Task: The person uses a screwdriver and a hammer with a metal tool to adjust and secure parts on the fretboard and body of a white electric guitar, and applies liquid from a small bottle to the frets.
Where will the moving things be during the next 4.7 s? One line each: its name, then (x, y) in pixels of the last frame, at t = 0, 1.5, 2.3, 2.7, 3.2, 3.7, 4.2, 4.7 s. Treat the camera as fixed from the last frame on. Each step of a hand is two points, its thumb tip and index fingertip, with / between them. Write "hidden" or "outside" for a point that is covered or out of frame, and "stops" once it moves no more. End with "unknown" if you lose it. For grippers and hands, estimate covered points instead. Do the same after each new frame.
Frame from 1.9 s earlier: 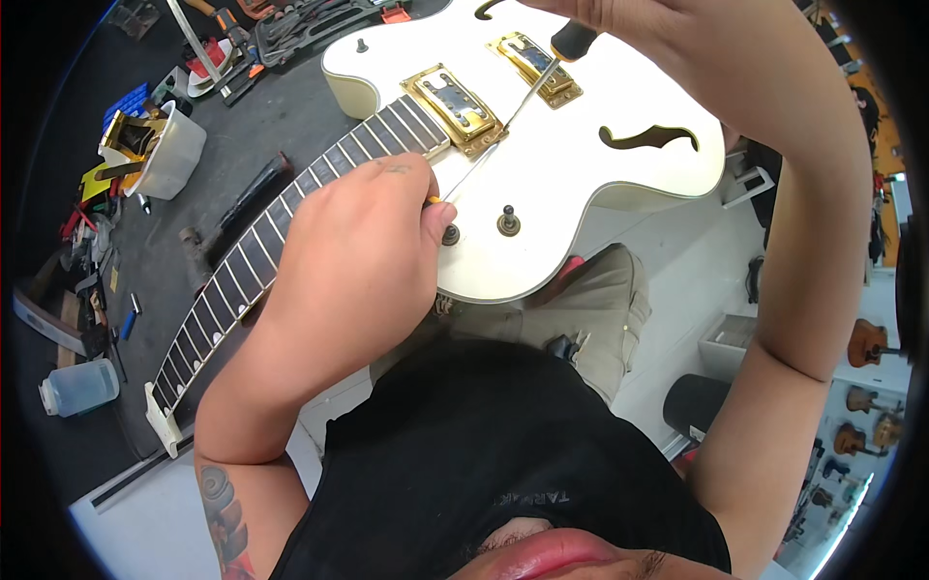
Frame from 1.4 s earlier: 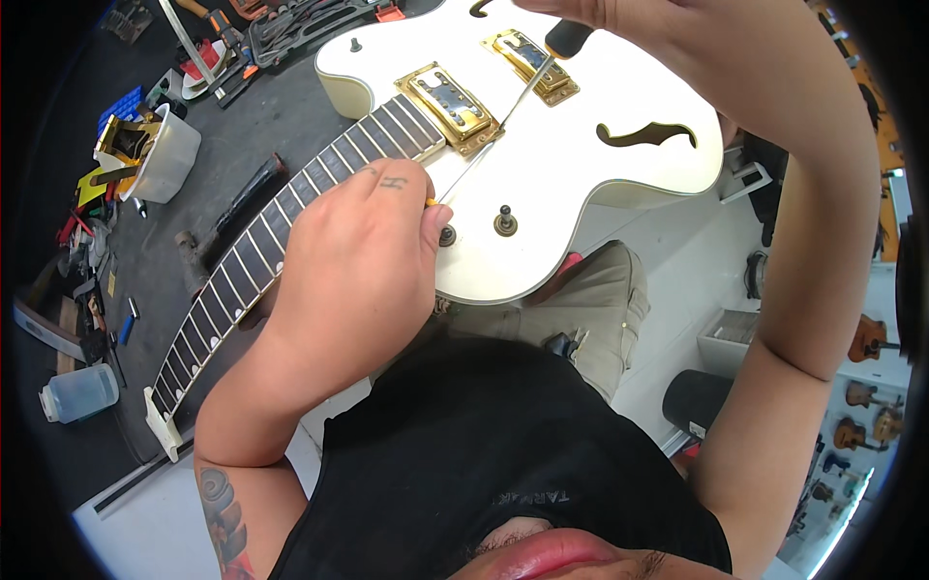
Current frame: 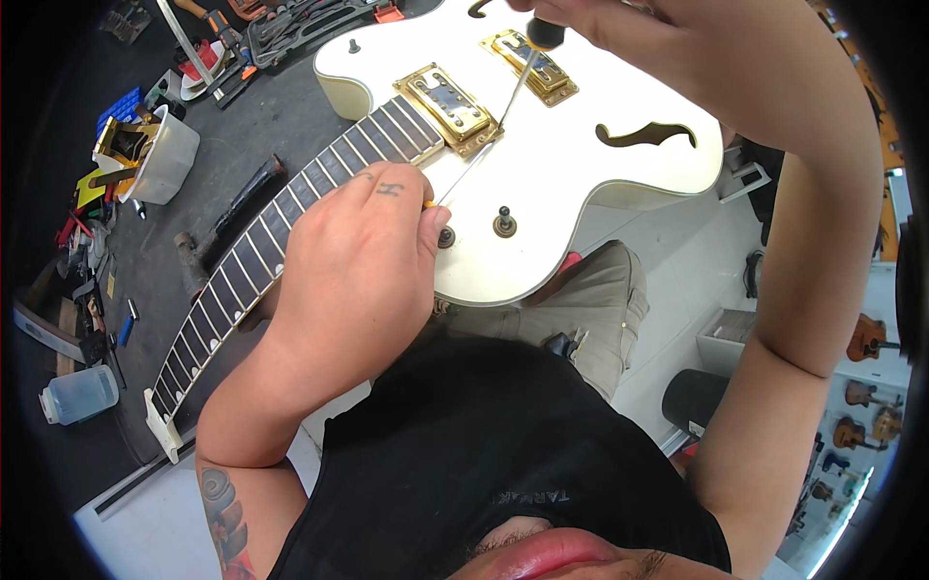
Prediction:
large yellow and black screwdriver: (537, 48) (534, 60) (531, 50) (780, 68) (717, 254) (629, 300) hidden hidden
small yellow and black screwdriver: (436, 203) (435, 205) (433, 203) (315, 209) (208, 173) (206, 153) stops
left hand: (437, 218)/(418, 210) (435, 217)/(419, 211) (433, 214)/(417, 208) (311, 204)/(311, 203) (196, 165)/(189, 166) (393, 133)/(434, 116) (786, 572)/(867, 404) outside/(776, 550)
right hand: (627, 54)/(569, 16) (528, 12)/outside (622, 76)/(547, 46) (815, 108)/(799, 86) (734, 272)/(723, 260) (642, 298)/(628, 291) (609, 285)/(599, 283) (606, 287)/(598, 285)

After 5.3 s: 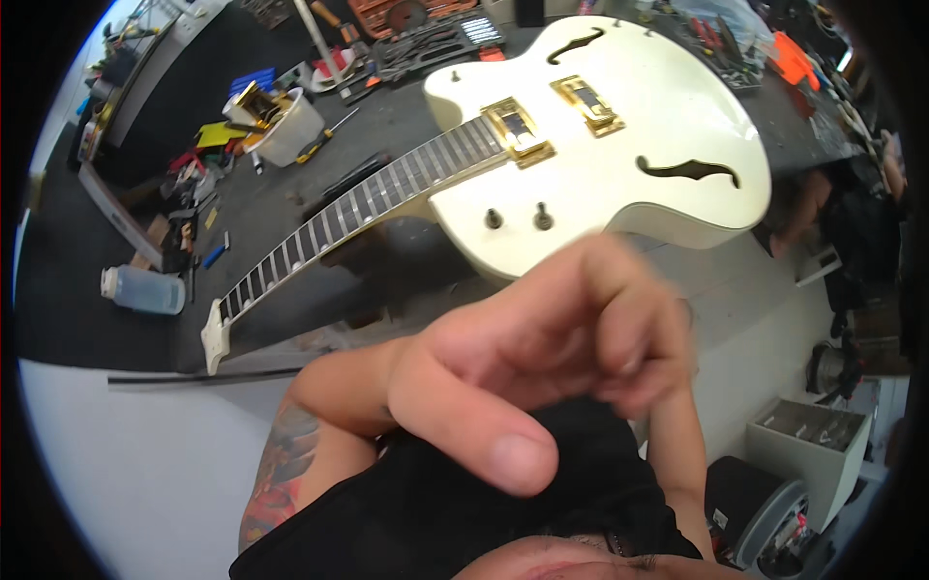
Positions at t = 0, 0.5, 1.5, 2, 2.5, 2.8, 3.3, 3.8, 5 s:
large yellow and black screwdriver: hidden (629, 360) (465, 316) (308, 167) (331, 154) stops
left hand: (526, 488)/(639, 375) (591, 367)/(598, 347) (458, 315)/(454, 314) (272, 207)/(274, 201) (315, 161)/(314, 157) (336, 154)/(335, 142) (421, 201)/(424, 154) (401, 220)/(390, 145) (459, 187)/(451, 138)
right hand: (653, 318)/(651, 317) (618, 360)/(623, 350) (576, 317)/(576, 319) (575, 317)/(573, 317) (577, 323)/(577, 325) (574, 319)/(574, 324) (570, 321)/(567, 321) (571, 321)/(568, 321) (562, 338)/(562, 331)

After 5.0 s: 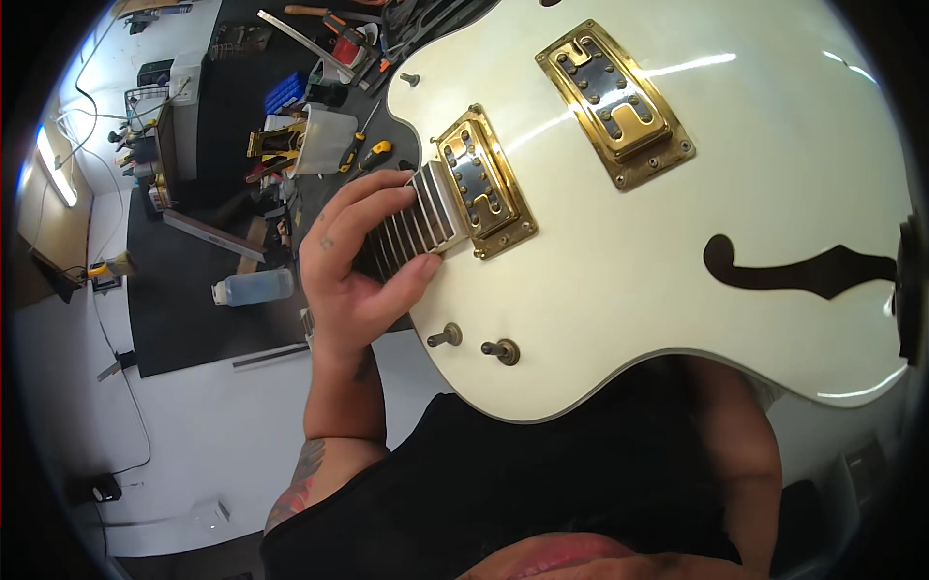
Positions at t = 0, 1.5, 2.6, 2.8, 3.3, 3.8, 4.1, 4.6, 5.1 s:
blue-handled metal fret tool: (303, 251) (303, 251) (303, 251) (303, 251) (303, 251) hidden hidden hidden (317, 234)
left hand: (432, 256)/(406, 193) (454, 253)/(413, 164) (456, 318)/(438, 235) (318, 228)/(307, 209) (357, 230)/(350, 212) (338, 193)/(347, 175) (358, 137)/(362, 122) (303, 245)/(302, 235) (314, 244)/(313, 232)

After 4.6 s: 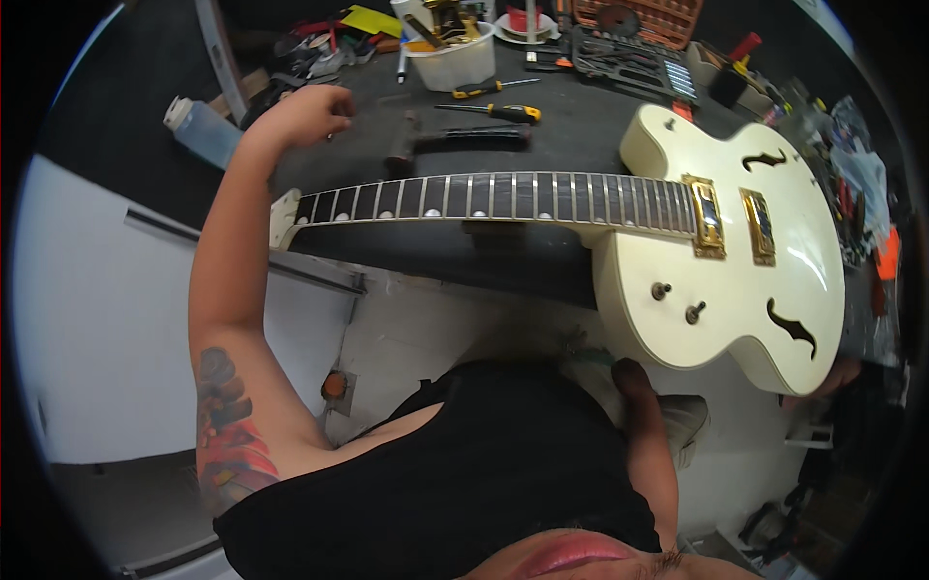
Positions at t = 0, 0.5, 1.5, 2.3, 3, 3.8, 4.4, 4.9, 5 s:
black hammer: (453, 139) (453, 139) (500, 150) (884, 254) (864, 312) (833, 299) (858, 273) (828, 261) (815, 261)
blue-handled metal fret tool: hidden (330, 130) (346, 135) (677, 177) (697, 227) (692, 218) (693, 210) (688, 199) (688, 198)
left hand: (345, 125)/(348, 114) (318, 137)/(324, 126) (329, 139)/(340, 123) (659, 184)/(669, 168) (672, 212)/(688, 206) (662, 207)/(668, 198) (674, 201)/(691, 192) (667, 196)/(665, 186) (668, 195)/(666, 187)
right hand: (615, 369)/(616, 368) (627, 373)/(634, 368) (479, 147)/(480, 126) (849, 275)/(860, 225) (780, 328)/(801, 271) (769, 305)/(790, 248) (779, 294)/(803, 239) (767, 283)/(790, 228) (770, 277)/(793, 219)

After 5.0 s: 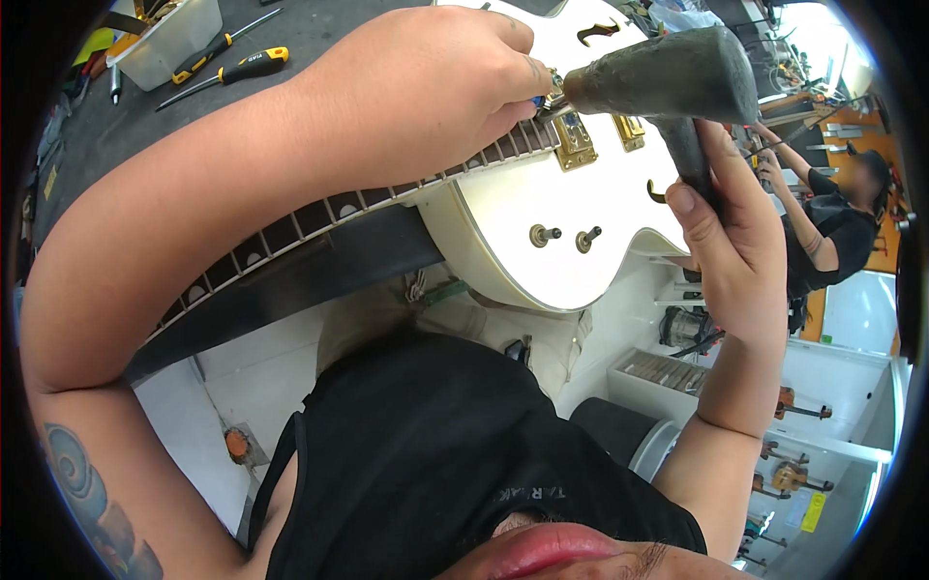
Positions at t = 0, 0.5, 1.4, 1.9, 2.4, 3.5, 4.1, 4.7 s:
black hammer: (675, 123) (716, 83) (654, 71) (649, 61) (682, 59) (688, 74) (678, 51) (698, 67)
blue-handled metal fret tool: (540, 101) (528, 85) (523, 78) (518, 70) (503, 42) (511, 52) (501, 69) (515, 82)
left hand: (518, 109)/(508, 96) (524, 95)/(517, 83) (517, 87)/(506, 81) (514, 81)/(497, 77) (496, 59)/(481, 48) (502, 63)/(493, 53) (488, 83)/(479, 70) (504, 96)/(492, 86)
right hand: (678, 184)/(691, 111) (699, 159)/(714, 82) (670, 132)/(673, 62) (667, 121)/(674, 51) (687, 110)/(691, 46) (689, 134)/(699, 70) (666, 82)/(692, 39) (683, 145)/(704, 64)

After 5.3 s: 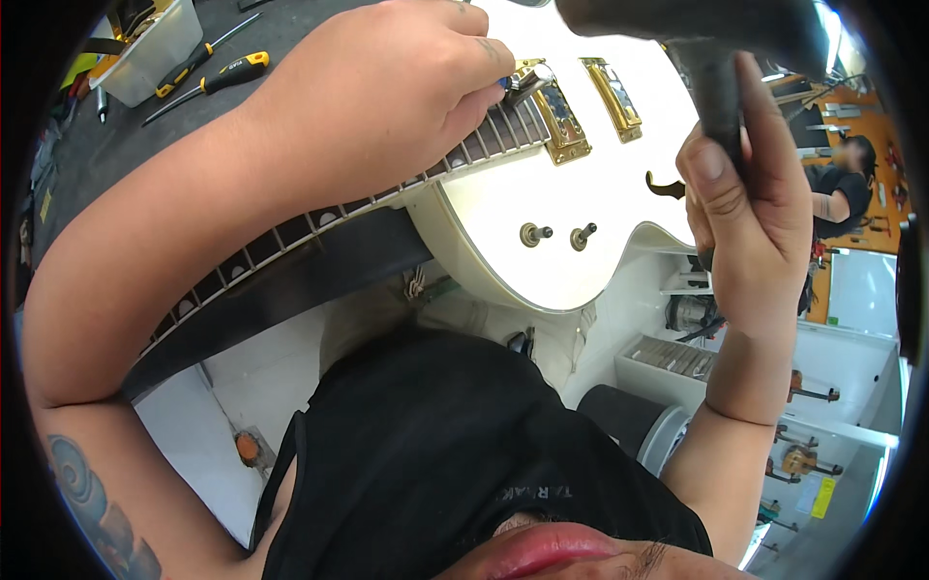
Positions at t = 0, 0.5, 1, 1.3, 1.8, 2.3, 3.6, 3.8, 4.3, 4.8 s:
black hammer: (707, 65) (701, 101) (678, 133) (693, 132) (694, 149) (678, 152) (723, 171) (724, 171) (721, 191) (718, 170)
blue-handled metal fret tool: (507, 83) (512, 94) (518, 109) (525, 118) (528, 129) (529, 131) (521, 84) (521, 82) (494, 38) (495, 53)
left hand: (489, 95)/(482, 79) (494, 99)/(509, 76) (500, 111)/(522, 88) (499, 119)/(527, 96) (484, 136)/(507, 110) (492, 133)/(531, 109) (509, 95)/(526, 66) (497, 104)/(508, 74) (486, 61)/(485, 34) (471, 68)/(487, 41)
right hand: (692, 157)/(700, 78) (685, 176)/(702, 85) (683, 200)/(707, 114) (691, 202)/(724, 110) (689, 216)/(718, 128) (681, 219)/(712, 139) (701, 226)/(732, 151) (704, 218)/(724, 151) (721, 212)/(695, 158) (738, 200)/(695, 142)

